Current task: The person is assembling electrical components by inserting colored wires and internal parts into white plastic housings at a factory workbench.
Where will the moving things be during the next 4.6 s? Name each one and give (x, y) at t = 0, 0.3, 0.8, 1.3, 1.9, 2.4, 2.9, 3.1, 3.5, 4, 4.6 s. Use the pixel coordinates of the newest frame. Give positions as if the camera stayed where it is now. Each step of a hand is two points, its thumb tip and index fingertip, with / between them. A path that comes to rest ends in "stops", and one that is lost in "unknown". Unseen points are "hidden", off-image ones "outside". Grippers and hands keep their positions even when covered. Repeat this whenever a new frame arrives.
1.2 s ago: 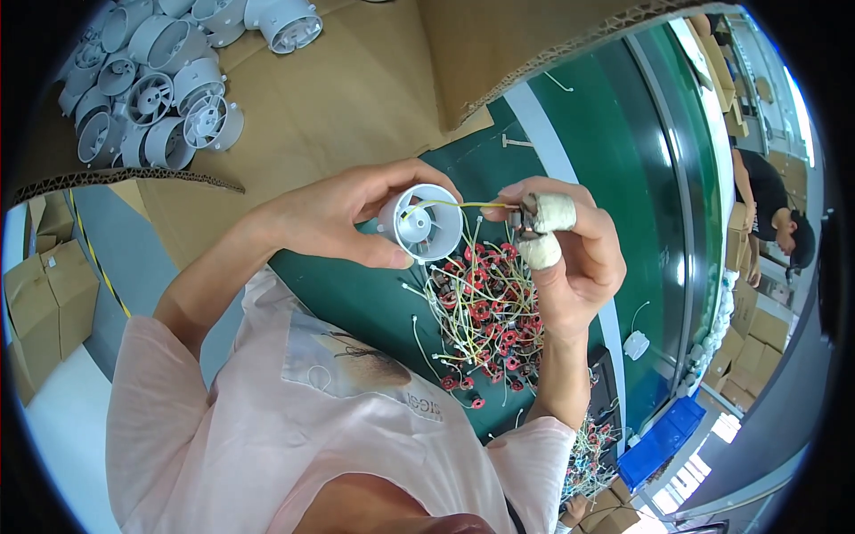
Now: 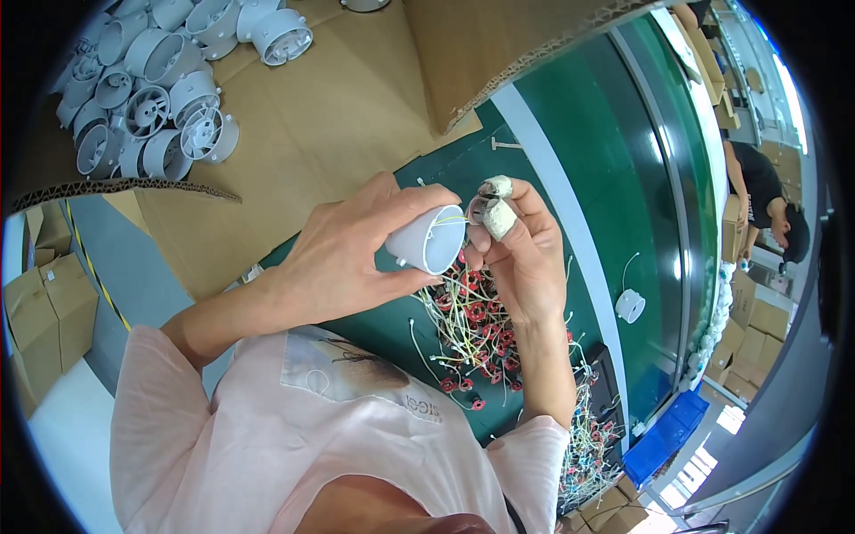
white plastic fan housing: (427, 238) (420, 225) (428, 233) (426, 232) (580, 143) (538, 71) (538, 71) (538, 71) hidden hidden hidden
small motor coil with yellow wire: (481, 214) (475, 222) (433, 236) (429, 233) (585, 147) (541, 72) (541, 72) (541, 72) hidden hidden hidden
white plastic fan housing: (282, 37) (282, 37) (282, 37) (282, 37) (290, 35) (359, 89) (396, 191) (403, 200) (458, 288) (404, 235) (402, 216)
small motor coil with pale wire: hidden hidden hidden hidden hidden (499, 211) (535, 223) (550, 212) (494, 191) (563, 275) (508, 259)
white plastic fan housing: hidden hidden hidden hidden hidden (336, 36) (352, 83) stops
white plastic fan housing: (256, 19) (256, 19) (256, 19) (256, 19) (262, 17) (278, 42) stops
left hand: (421, 273)/(451, 200) (415, 262)/(439, 183) (419, 262)/(443, 195) (423, 262)/(440, 194) (306, 45)/outside (383, 103)/(386, 69) (394, 215)/(414, 164) (392, 231)/(418, 173) (436, 332)/(490, 255) (400, 282)/(439, 203) (408, 255)/(421, 177)
right hand: (500, 221)/(486, 191) (470, 230)/(464, 197) (442, 246)/(442, 215) (448, 244)/(442, 213) (599, 148)/(600, 133) (511, 217)/(503, 200) (535, 227)/(524, 211) (551, 224)/(537, 203) (501, 205)/(510, 176) (552, 296)/(567, 264) (513, 268)/(519, 254)

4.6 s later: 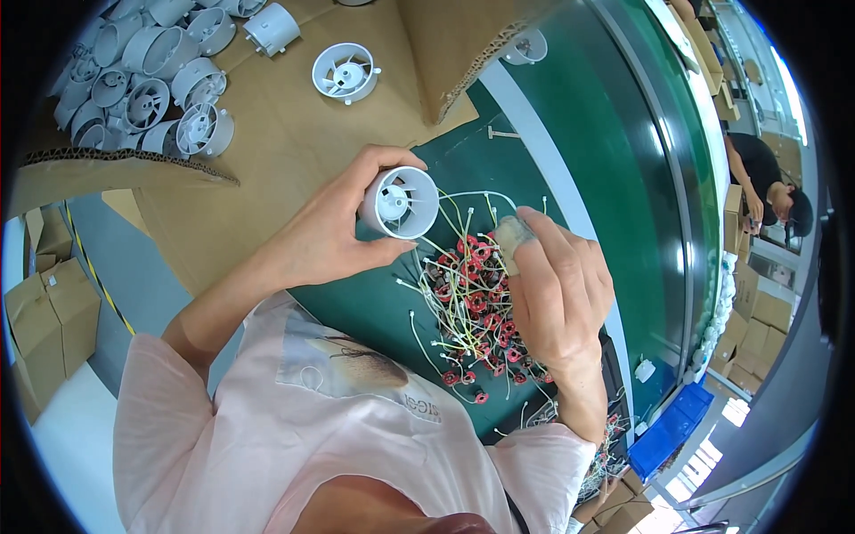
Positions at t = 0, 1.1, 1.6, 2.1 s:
white plastic fan housing: (399, 203) (398, 181) (404, 202) (418, 200)
small motor coil with pale wire: (509, 243) hidden (479, 196) (467, 195)
left hand: (406, 244)/(418, 164) (402, 212)/(405, 141) (406, 227)/(419, 156) (416, 235)/(430, 156)
right hand: (515, 254)/(520, 236) (413, 316)/(403, 294) (478, 207)/(465, 167) (481, 208)/(480, 169)

